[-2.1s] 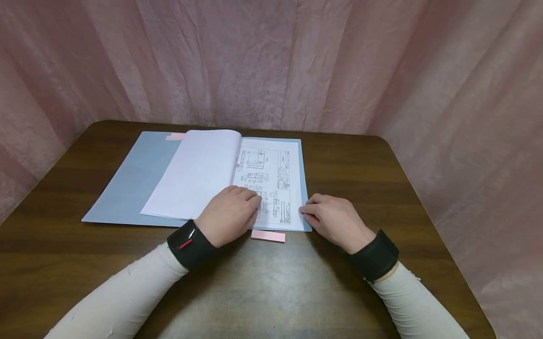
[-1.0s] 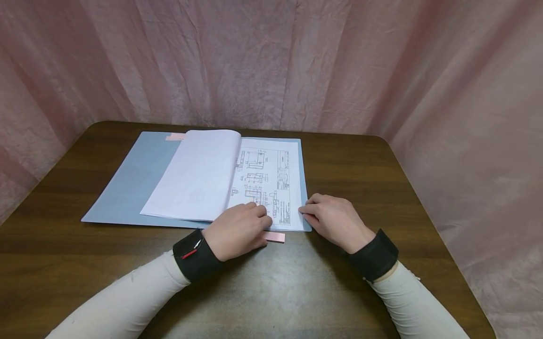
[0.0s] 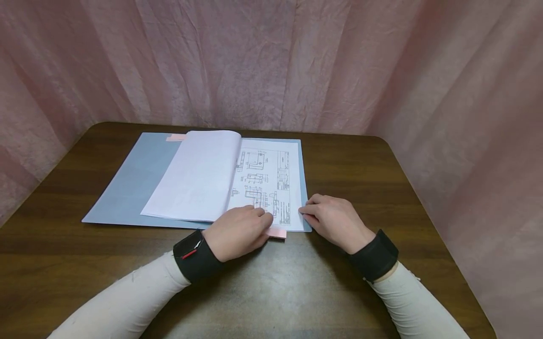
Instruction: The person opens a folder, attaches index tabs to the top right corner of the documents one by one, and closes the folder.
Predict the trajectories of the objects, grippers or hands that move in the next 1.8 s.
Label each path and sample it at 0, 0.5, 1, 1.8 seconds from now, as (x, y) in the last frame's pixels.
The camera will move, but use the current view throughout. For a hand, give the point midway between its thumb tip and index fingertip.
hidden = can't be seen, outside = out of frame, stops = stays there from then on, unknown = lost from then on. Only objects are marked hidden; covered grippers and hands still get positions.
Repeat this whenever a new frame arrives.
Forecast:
pad of pink index tabs: (274, 233) (277, 220) (272, 212) (270, 194)
left hand: (266, 231) (270, 224) (266, 215) (266, 197)
right hand: (300, 216) (300, 216) (297, 209) (271, 197)

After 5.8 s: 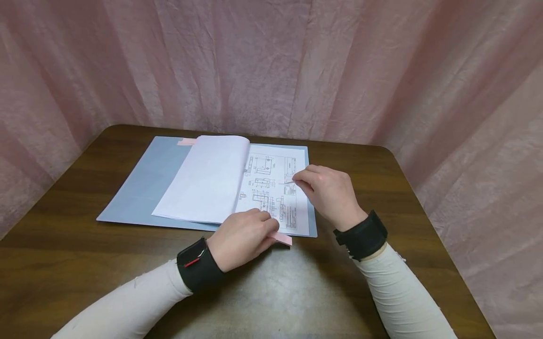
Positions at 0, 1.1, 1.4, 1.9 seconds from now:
left hand: (273, 238) (266, 241) (269, 241) (260, 211)

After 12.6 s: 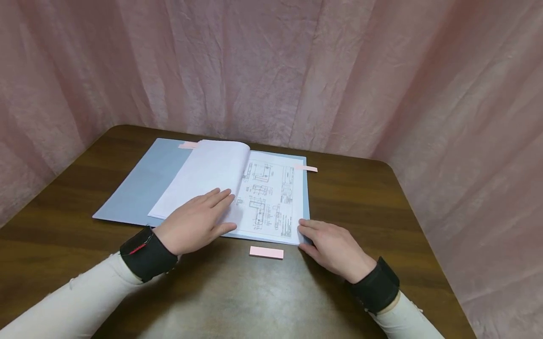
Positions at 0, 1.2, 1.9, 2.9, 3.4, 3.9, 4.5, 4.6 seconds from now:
light blue folder with documents: (219, 190) (219, 190) (219, 188) (218, 185) (223, 182) (234, 181) (248, 184) (252, 184)
left hand: (231, 212) (125, 189) (117, 191) (110, 158) (122, 140) (164, 151) (218, 183) (224, 189)

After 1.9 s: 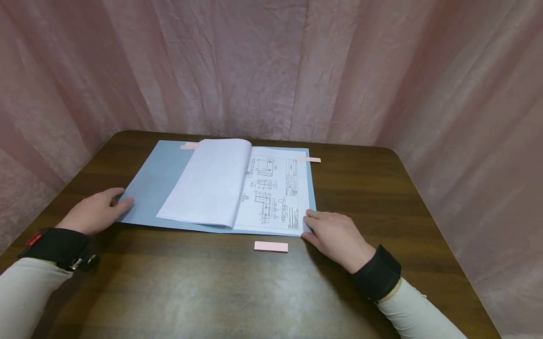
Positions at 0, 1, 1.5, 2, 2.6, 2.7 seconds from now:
light blue folder with documents: (224, 186) (223, 183) (228, 179) (238, 177) (252, 180) (257, 179)
left hand: (124, 196) (115, 164) (125, 145) (167, 153) (223, 181) (229, 186)

